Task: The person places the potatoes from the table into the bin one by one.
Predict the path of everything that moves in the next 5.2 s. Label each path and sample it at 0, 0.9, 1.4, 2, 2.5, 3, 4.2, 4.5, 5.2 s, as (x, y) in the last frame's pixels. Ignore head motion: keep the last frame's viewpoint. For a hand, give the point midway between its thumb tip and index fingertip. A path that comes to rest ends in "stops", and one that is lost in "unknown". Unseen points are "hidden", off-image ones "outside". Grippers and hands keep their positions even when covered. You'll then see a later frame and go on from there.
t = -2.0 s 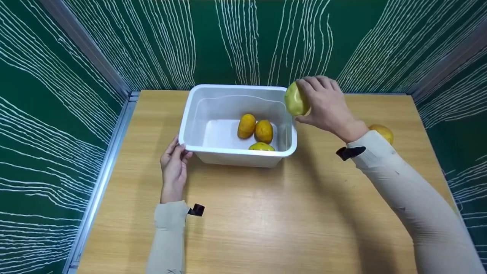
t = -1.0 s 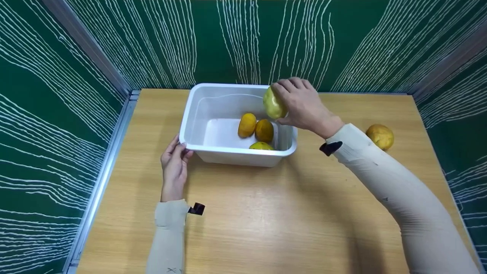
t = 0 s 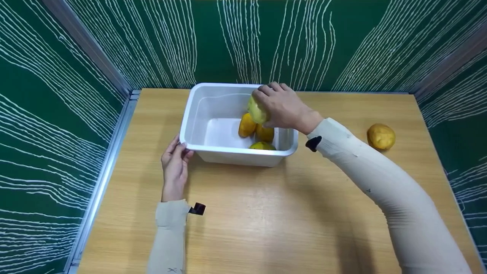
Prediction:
pale yellow-green potato: (258, 109) (247, 116) (244, 117) (242, 118) (241, 132) (240, 138) (240, 143) stops
right hand: (267, 110) (256, 117) (253, 118) (252, 118) (252, 134) (250, 140) (250, 125) (253, 120) (275, 112)

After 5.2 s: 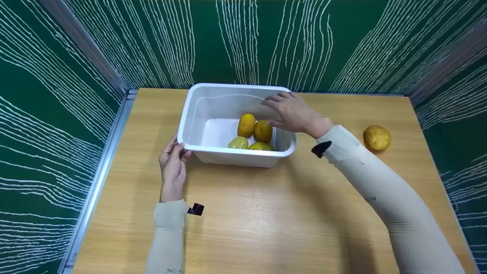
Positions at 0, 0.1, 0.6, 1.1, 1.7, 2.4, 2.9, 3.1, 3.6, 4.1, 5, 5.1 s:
right hand: (273, 113) (278, 112) (299, 109) (321, 112) (355, 122) (381, 133) (382, 137) (383, 137) (382, 135) (381, 134) (375, 133) (374, 131)

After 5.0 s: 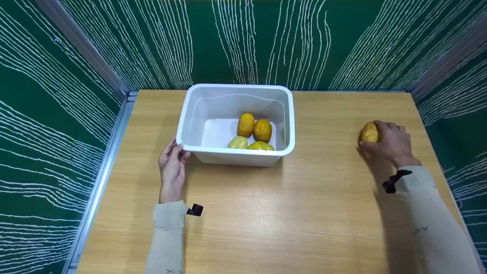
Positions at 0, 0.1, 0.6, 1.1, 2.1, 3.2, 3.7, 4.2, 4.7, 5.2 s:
round golden-brown potato: (371, 133) (368, 131) (358, 125) (350, 121) (339, 117) (326, 104) (317, 100) (308, 97) (299, 96) (287, 96)
right hand: (376, 131) (374, 128) (363, 123) (355, 120) (344, 118) (331, 105) (322, 101) (313, 98) (303, 98) (291, 98)

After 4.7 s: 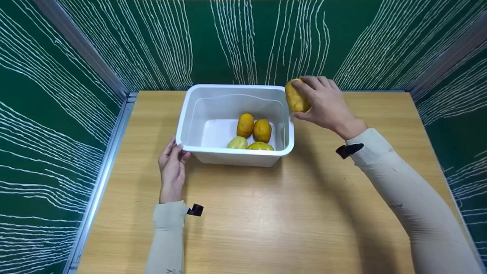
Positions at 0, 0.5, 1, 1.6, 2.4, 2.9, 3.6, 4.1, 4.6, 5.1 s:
round golden-brown potato: (298, 96) (286, 97) (272, 100) (264, 103) (254, 108) (246, 109) (237, 117) (233, 121) (230, 127) (228, 131)
right hand: (302, 98) (290, 99) (276, 102) (268, 105) (259, 109) (253, 112) (243, 118) (240, 123) (238, 129) (235, 131)

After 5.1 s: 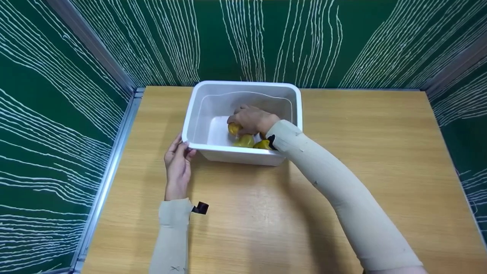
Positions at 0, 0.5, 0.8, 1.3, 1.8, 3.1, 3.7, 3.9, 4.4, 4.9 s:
right hand: (242, 129) (241, 130) (242, 130) (249, 126) (262, 121) (317, 104) (337, 116) (345, 121) (354, 127) (358, 134)

